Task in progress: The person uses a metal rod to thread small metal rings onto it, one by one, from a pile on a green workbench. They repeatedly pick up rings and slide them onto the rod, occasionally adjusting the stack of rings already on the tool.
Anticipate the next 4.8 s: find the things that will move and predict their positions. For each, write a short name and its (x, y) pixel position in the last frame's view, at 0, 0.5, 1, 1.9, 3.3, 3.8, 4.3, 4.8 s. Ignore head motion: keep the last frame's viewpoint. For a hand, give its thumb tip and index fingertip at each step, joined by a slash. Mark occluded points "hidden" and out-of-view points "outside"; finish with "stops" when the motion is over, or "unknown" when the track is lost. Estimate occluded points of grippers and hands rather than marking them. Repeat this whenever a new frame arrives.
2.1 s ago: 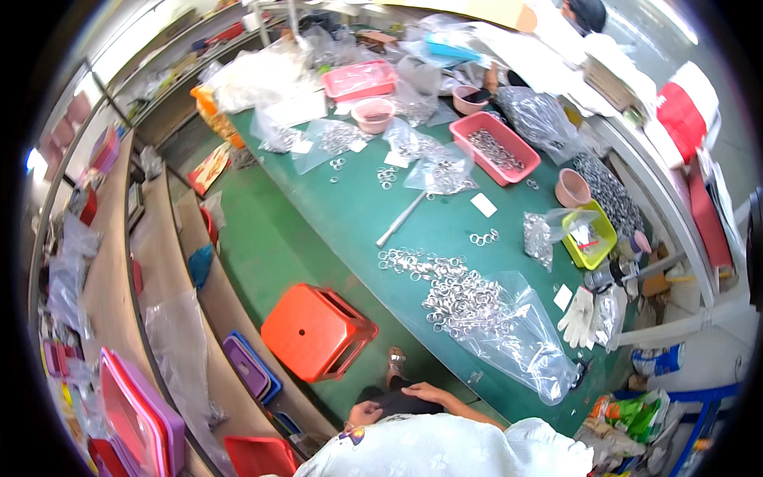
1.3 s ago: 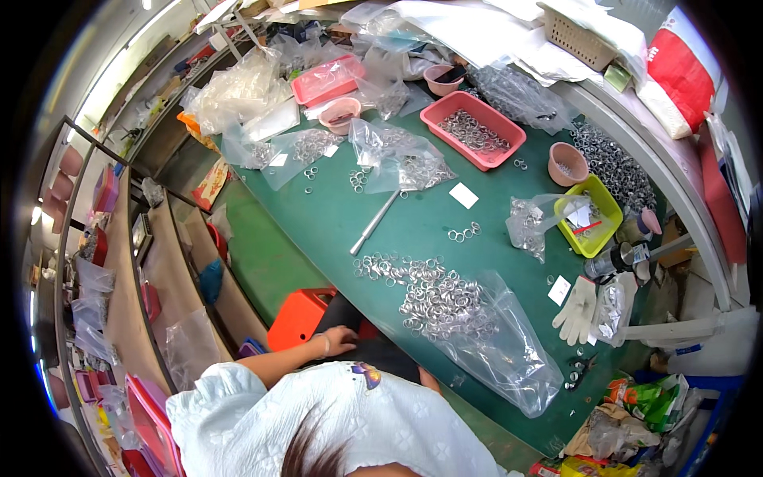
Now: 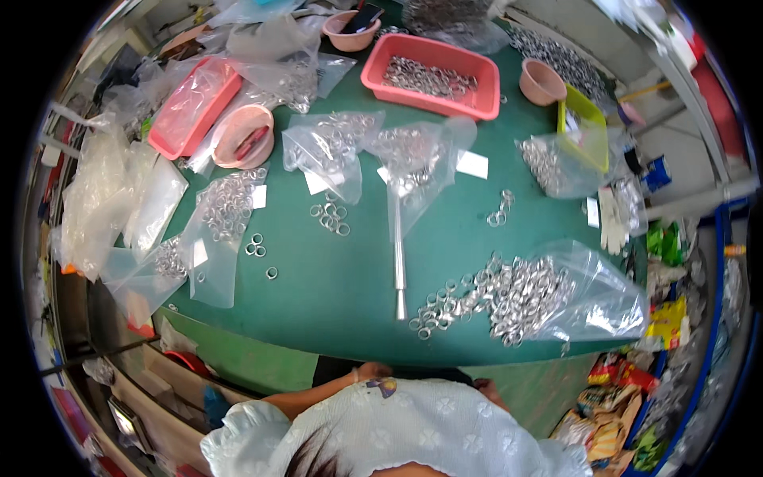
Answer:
tapered metal ring sizing rod: (398, 253) (398, 253) (400, 252) (369, 297) (465, 360) (459, 366) (454, 372) (438, 380)
small silver ring: (272, 273) (272, 273) (272, 273) (278, 263) (430, 347) (427, 364) (419, 370) (448, 396)
left hand: (390, 379)/(387, 378) (372, 378)/(376, 369) (353, 327)/(348, 317) (285, 266)/(275, 254) (425, 354)/(430, 327) (420, 367)/(426, 341) (411, 373)/(417, 346) (437, 397)/(446, 371)
right hand: (473, 387)/(469, 387) (453, 364)/(460, 367) (403, 272)/(416, 266) (398, 330)/(396, 313) (493, 381)/(506, 368) (490, 385)/(502, 373) (483, 390)/(497, 377) (471, 396)/(482, 383)

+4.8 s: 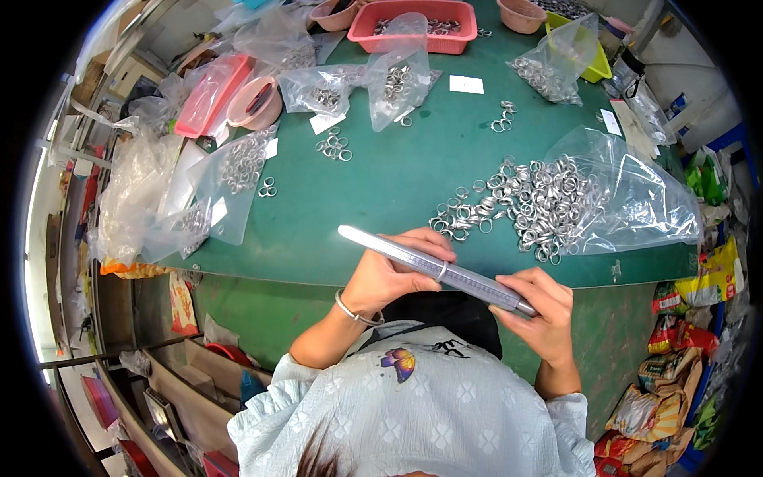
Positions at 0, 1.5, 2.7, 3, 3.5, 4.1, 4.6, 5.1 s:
tapered metal ring sizing rod: (439, 270) (424, 250) (470, 236) (465, 245) (442, 254) (437, 267) (439, 268) (453, 251)
small silver ring: (442, 272) hidden (278, 198) stops
small silver ring: hidden hidden (392, 172) (419, 211) (459, 267) (458, 277) (456, 274) (462, 258)
left hand: (439, 294)/(448, 258) (382, 230)/(384, 212) (390, 180)/(395, 163) (417, 229)/(425, 204) (454, 280)/(467, 251) (457, 300)/(468, 261) (454, 294)/(467, 263) (459, 267)/(467, 246)
right hand: (494, 306)/(502, 277) (467, 288)/(469, 268) (495, 283)/(501, 266) (498, 291)/(503, 269) (490, 304)/(499, 275) (491, 310)/(500, 280) (489, 308)/(498, 279) (491, 294)/(496, 269)

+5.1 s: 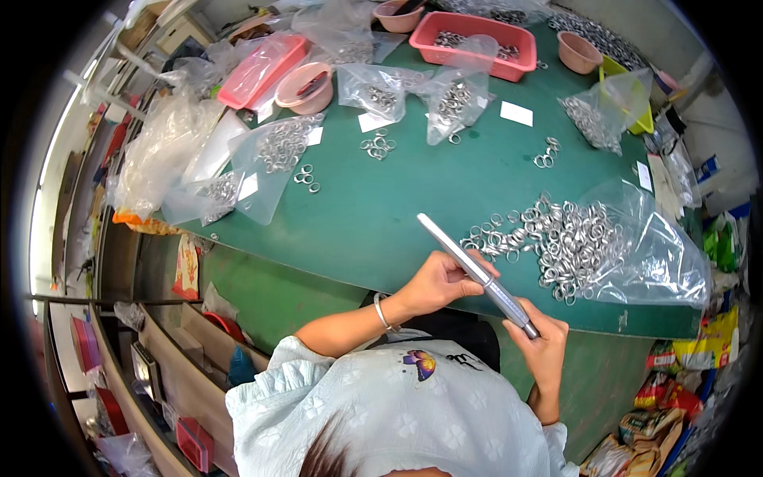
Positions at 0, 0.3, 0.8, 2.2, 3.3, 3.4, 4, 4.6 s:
tapered metal ring sizing rod: (479, 274) (490, 275) (500, 274) (474, 278) (517, 272) (516, 272) (515, 267) (505, 280)
small silver ring: (489, 284) (394, 190) (385, 160) hidden hidden hidden hidden hidden
small silver ring: (454, 138) (454, 138) (454, 138) (454, 138) (454, 138) (454, 138) (482, 199) (500, 269)
left hand: (484, 292)/(495, 273) (395, 192)/(401, 182) (392, 167)/(388, 153) (481, 296)/(490, 280) (414, 162)/(416, 143) (425, 161)/(428, 142) (475, 205)/(478, 192) (487, 287)/(502, 263)
right hand: (507, 322)/(517, 299) (509, 320)/(515, 305) (516, 318)/(522, 304) (503, 331)/(514, 308) (527, 316)/(536, 304) (526, 315)/(536, 303) (528, 320)/(537, 305) (525, 332)/(537, 312)

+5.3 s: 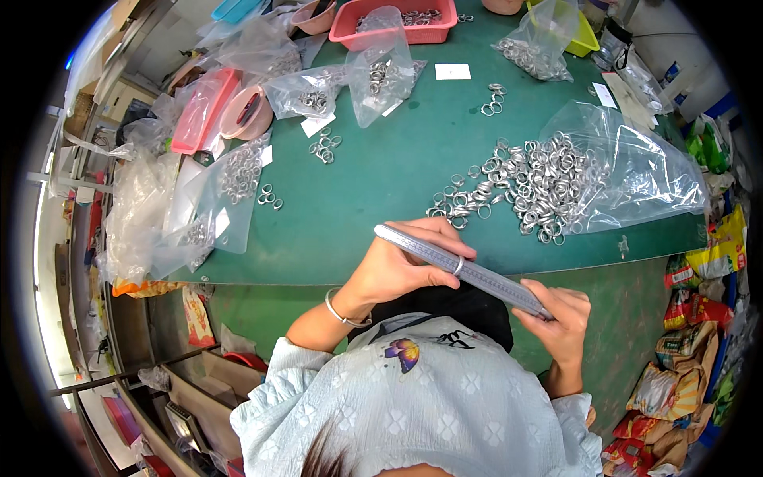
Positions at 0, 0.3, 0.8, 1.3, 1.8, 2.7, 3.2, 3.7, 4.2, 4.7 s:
tapered metal ring sizing rod: (465, 270) (465, 275) (477, 261) (472, 239) (460, 241) (463, 235) (481, 225) (493, 232) (486, 227) (478, 239)
small silver ring: (459, 266) (462, 274) (468, 261) (460, 229) (448, 232) (443, 232) (351, 195) (373, 148) (389, 117) (389, 117)
small silver ring: hidden hidden hidden hidden hidden hidden hidden hidden (328, 157) (410, 197)
left hand: (460, 289)/(469, 254) (463, 299)/(473, 261) (472, 279)/(479, 249) (458, 232)/(464, 219) (447, 233)/(454, 222) (446, 238)/(453, 223) (364, 191)/(367, 183) (396, 122)/(380, 111) (334, 162)/(320, 156) (409, 210)/(415, 183)
right hand: (514, 308)/(526, 279) (513, 312)/(525, 283) (513, 305)/(524, 276) (502, 289)/(511, 266) (492, 284)/(499, 264) (497, 281)/(501, 260) (508, 271)/(515, 257) (515, 273)/(522, 265) (511, 271)/(516, 261) (511, 285)/(516, 269)

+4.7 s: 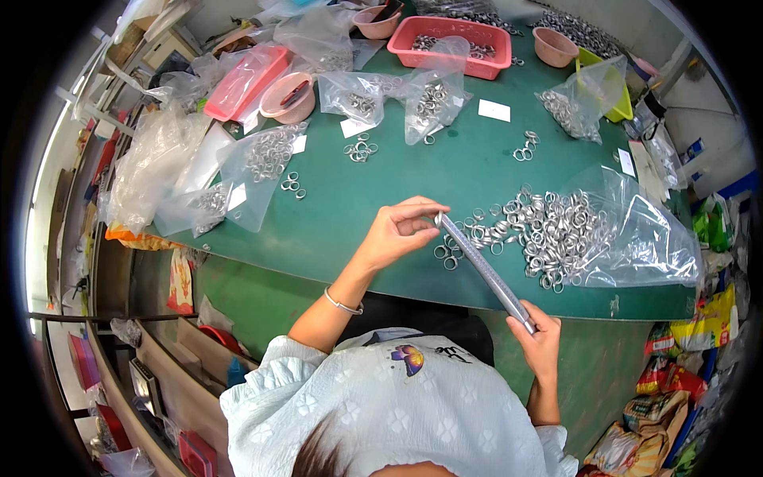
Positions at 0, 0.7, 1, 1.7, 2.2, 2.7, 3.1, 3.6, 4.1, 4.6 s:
tapered metal ring sizing rod: (488, 272) (472, 292) (465, 295) (459, 293) (457, 295) (460, 297) (473, 280) (506, 280) (551, 277) (538, 270)
small silver ring: (439, 219) (488, 304) (485, 306) (482, 305) (479, 306) (479, 305) (485, 291) (367, 159) hidden hidden
left hand: (435, 231)/(446, 207) (483, 323)/(501, 295) (478, 326)/(497, 300) (475, 323)/(493, 297) (475, 329)/(489, 301) (475, 329)/(490, 301) (473, 288)/(483, 275) (370, 167)/(365, 151) (491, 219)/(489, 202) (480, 206)/(484, 204)
right hand: (509, 320)/(516, 306) (504, 340)/(517, 321) (499, 344)/(515, 321) (496, 341)/(513, 318) (495, 340)/(512, 320) (497, 342)/(513, 320) (502, 331)/(515, 314) (521, 322)/(529, 312) (553, 323)/(558, 318) (540, 316)/(544, 309)

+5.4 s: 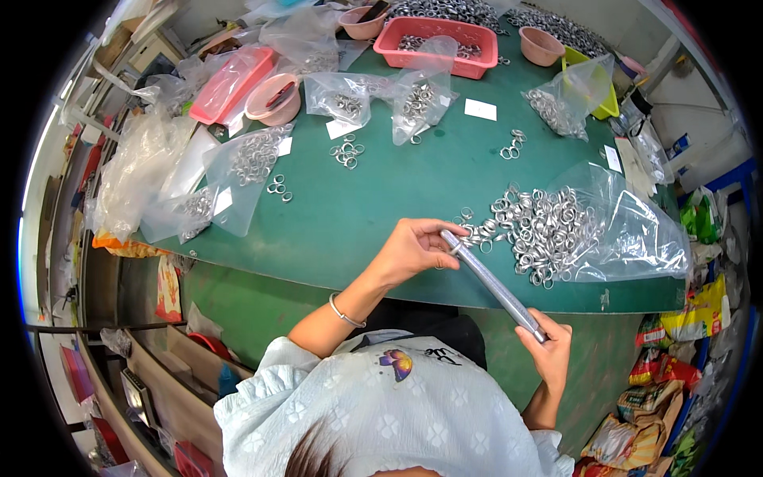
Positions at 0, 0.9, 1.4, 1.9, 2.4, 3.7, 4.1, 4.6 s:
tapered metal ring sizing rod: (495, 285) (473, 302) (472, 301) (455, 281) (442, 275) (519, 263) (524, 266) (492, 274)
small silver ring: (455, 248) (487, 302) (477, 303) (433, 287) hidden (225, 223) stops
small silver ring: hidden hidden hidden hidden hidden hidden (454, 196) (453, 213)
left hand: (458, 264)/(466, 242) (473, 317)/(486, 291) (470, 315)/(481, 290) (445, 292)/(451, 274) (282, 234)/(291, 233) (463, 217)/(453, 203) (461, 199)/(463, 194) (456, 212)/(464, 206)
right hand: (517, 329)/(524, 314) (504, 345)/(521, 321) (504, 343)/(519, 319) (483, 326)/(492, 308) (473, 309)/(480, 298) (525, 305)/(532, 297) (527, 311)/(533, 301) (508, 319)/(516, 306)

